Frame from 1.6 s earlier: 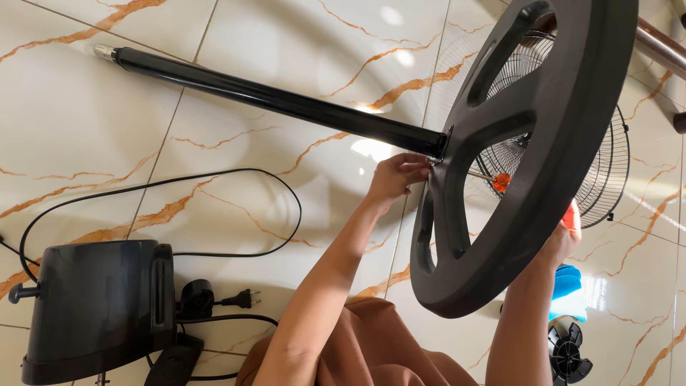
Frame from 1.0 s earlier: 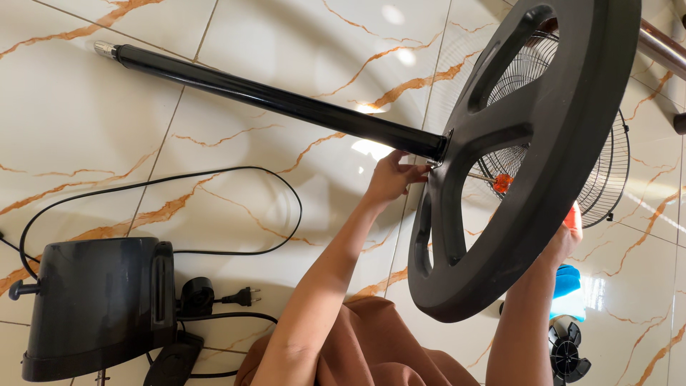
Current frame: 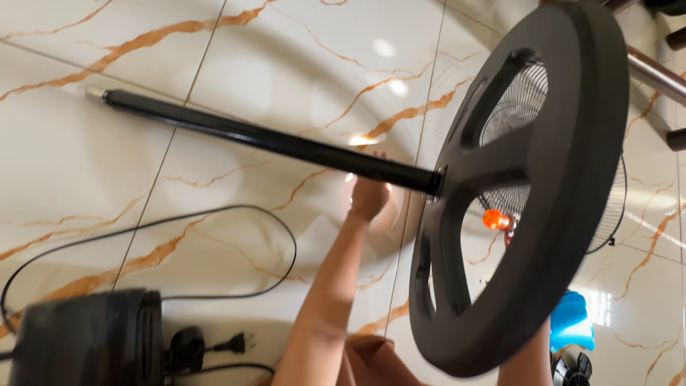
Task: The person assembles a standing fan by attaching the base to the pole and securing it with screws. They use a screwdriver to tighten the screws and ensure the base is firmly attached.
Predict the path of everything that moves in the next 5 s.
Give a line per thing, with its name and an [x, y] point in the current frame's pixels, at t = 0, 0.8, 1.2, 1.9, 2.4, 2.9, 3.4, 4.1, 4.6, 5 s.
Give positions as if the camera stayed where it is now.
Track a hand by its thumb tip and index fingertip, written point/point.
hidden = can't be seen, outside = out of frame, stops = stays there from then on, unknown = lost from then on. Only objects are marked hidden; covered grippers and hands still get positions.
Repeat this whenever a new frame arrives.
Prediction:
round black fan base: [504, 188] [466, 212] [403, 201] [373, 184] [381, 161] [381, 161] [381, 161] [381, 161] [424, 189] [430, 223]
black fan pole: [270, 139] [295, 133] [288, 193] [288, 193] [288, 193] [288, 193] [288, 193] [288, 193] [265, 204] outside
orange and black screwdriver: [497, 221] [488, 268] [482, 296] [412, 285] [469, 306] [448, 349] [447, 347] [464, 367] outside outside
left hand: [384, 180]/[389, 158] [368, 197]/[371, 190] [343, 225]/[351, 226] [403, 255]/[411, 247] outside/[580, 367] [453, 278]/[443, 277] [413, 281]/[416, 279] [548, 287]/[548, 275] [337, 223]/[342, 204] [226, 175]/[178, 170]
right hand: [528, 243]/[524, 231] [522, 253]/[525, 237] [506, 247]/[509, 236] [385, 218]/[386, 211] [451, 249]/[453, 248] [453, 307]/[451, 305] [450, 302]/[448, 300] [409, 312]/[427, 291] [398, 345]/[473, 265] [460, 370]/[479, 312]

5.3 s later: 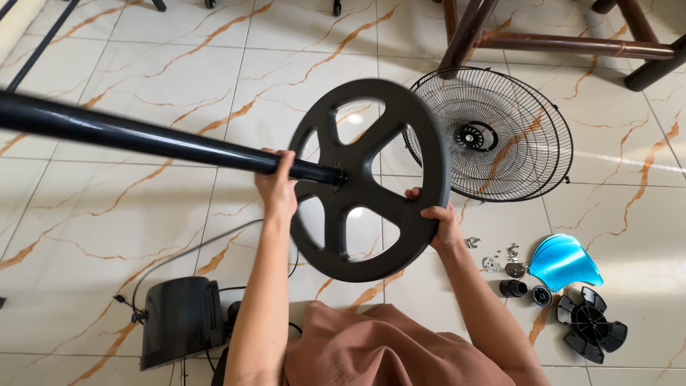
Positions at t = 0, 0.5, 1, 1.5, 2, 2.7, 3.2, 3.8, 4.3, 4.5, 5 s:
round black fan base: [362, 179] [357, 198] [348, 211] [341, 215] [343, 215] [345, 212] [336, 208] [321, 200] stops
black fan pole: [177, 144] [302, 107] [238, 118] [301, 131] [291, 129] [280, 125] [380, 118] [447, 100] [442, 96] [447, 106] [450, 108]
left hand: [290, 155]/[274, 151] [364, 170]/[354, 167] [339, 169]/[330, 170] [356, 184]/[351, 184] [353, 185]/[346, 186] [350, 183]/[341, 183] [351, 239]/[322, 203] [359, 234]/[326, 199] stops
right hand: [426, 214]/[420, 190] [422, 224]/[437, 209] [376, 223]/[383, 207] [359, 238]/[371, 213] [362, 240]/[375, 215] [363, 238]/[374, 214] [323, 180]/[345, 164] [337, 155]/[353, 142] [335, 151]/[354, 139] [340, 165]/[343, 144] [345, 172]/[346, 150]

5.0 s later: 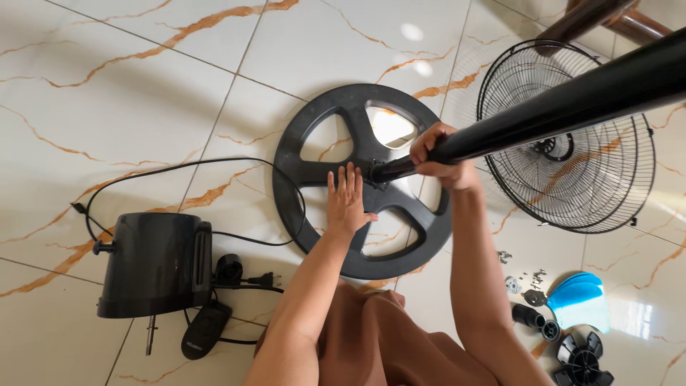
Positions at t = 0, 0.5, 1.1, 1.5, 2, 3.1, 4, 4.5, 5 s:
round black fan base: [363, 179] [363, 179] [363, 179] [363, 179] [363, 179] [355, 124] [370, 118] stops
black fan pole: [520, 120] [515, 117] [501, 98] [513, 124] [506, 121] [452, 151] [466, 139] stops
black fan motor housing with cord: [155, 264] [155, 264] [155, 264] [155, 264] [155, 264] [155, 264] [155, 264] [155, 264] [184, 236]
left hand: [378, 218]/[356, 165] [380, 218]/[359, 164] [380, 219]/[358, 167] [380, 220]/[359, 167] [379, 218]/[359, 166] [342, 164]/[336, 105] [354, 176]/[353, 146] [123, 263]/[85, 257] [142, 259]/[139, 252]
right hand: [417, 160]/[434, 136] [418, 155]/[438, 133] [405, 147]/[421, 133] [412, 161]/[428, 143] [415, 139]/[437, 139] [437, 179]/[451, 173] [397, 174]/[418, 147] [285, 248]/[284, 223] [277, 235]/[282, 235]

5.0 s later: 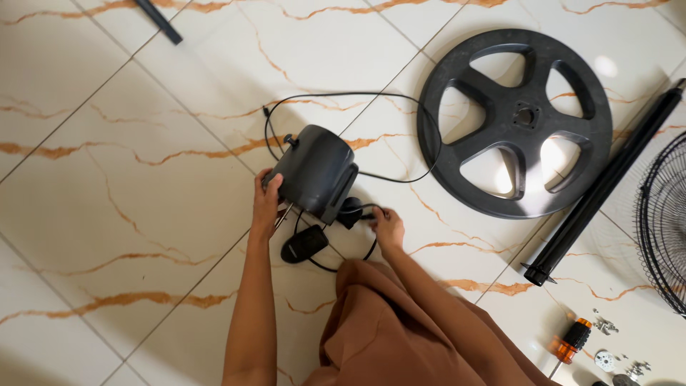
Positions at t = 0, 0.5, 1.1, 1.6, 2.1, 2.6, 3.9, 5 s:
round black fan base: [518, 120] [518, 120] [518, 120] [518, 120] [518, 120] [518, 120] [518, 120] [455, 160]
black fan pole: [607, 184] [607, 184] [607, 184] [607, 184] [607, 184] [607, 184] [607, 184] [536, 236]
black fan motor housing with cord: [315, 172] [313, 166] [368, 305] stops
left hand: [278, 175]/[271, 170] [276, 167]/[254, 170] [302, 343]/[299, 313] unknown
right hand: [375, 207]/[376, 210] [380, 197]/[378, 182] outside unknown

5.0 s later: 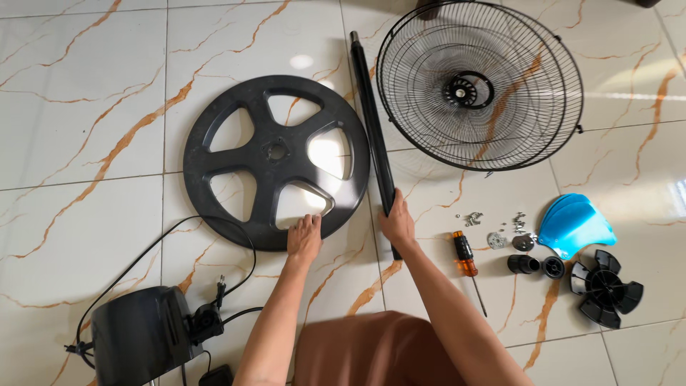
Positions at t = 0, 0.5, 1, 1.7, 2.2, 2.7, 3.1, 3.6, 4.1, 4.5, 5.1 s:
round black fan base: [277, 159] [318, 207] [344, 217] stops
black fan pole: [377, 145] [399, 144] [479, 137] [440, 129] [443, 126] [441, 153] [413, 149] [408, 141] [401, 155] [414, 136] [424, 160]
left hand: [320, 240]/[317, 218] [352, 288]/[355, 275] [327, 231]/[332, 228] [350, 234]/[332, 204] [348, 235]/[333, 201] [356, 232]/[340, 202] [359, 230]/[340, 205] [360, 234]/[334, 201] stops
right hand: [382, 214]/[400, 189] [395, 235]/[409, 210] [374, 211]/[387, 191] [352, 202]/[371, 184] [343, 209]/[361, 190] [352, 205]/[383, 187] [364, 194]/[364, 171] [376, 160]/[381, 141] [380, 167]/[374, 147] [383, 131]/[391, 120] [376, 162]/[387, 146]

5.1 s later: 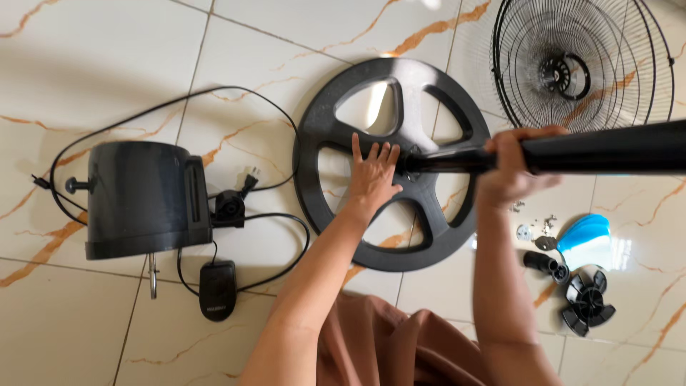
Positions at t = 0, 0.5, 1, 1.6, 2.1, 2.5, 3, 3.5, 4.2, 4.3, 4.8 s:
black fan pole: [541, 154] [559, 133] [577, 134] [570, 140] [566, 131] [556, 138] [555, 145] [555, 143] [560, 141] [564, 142] [467, 82]
left hand: [398, 189]/[393, 144] [401, 188]/[394, 143] [398, 198]/[388, 148] [399, 201]/[389, 152] [397, 201]/[387, 153] [401, 200]/[390, 153] [399, 201]/[388, 153] [398, 199]/[387, 152] [396, 202]/[387, 155] [394, 203]/[387, 156] [441, 227]/[421, 206]
right hand: [505, 134]/[536, 123] [493, 131]/[514, 127] [487, 139]/[512, 127] [489, 136]/[514, 135] [477, 137]/[501, 126] [492, 146]/[524, 135] [496, 136]/[526, 131] [492, 142]/[521, 131] [491, 145]/[520, 135] [485, 150]/[512, 139] [532, 222]/[530, 203]

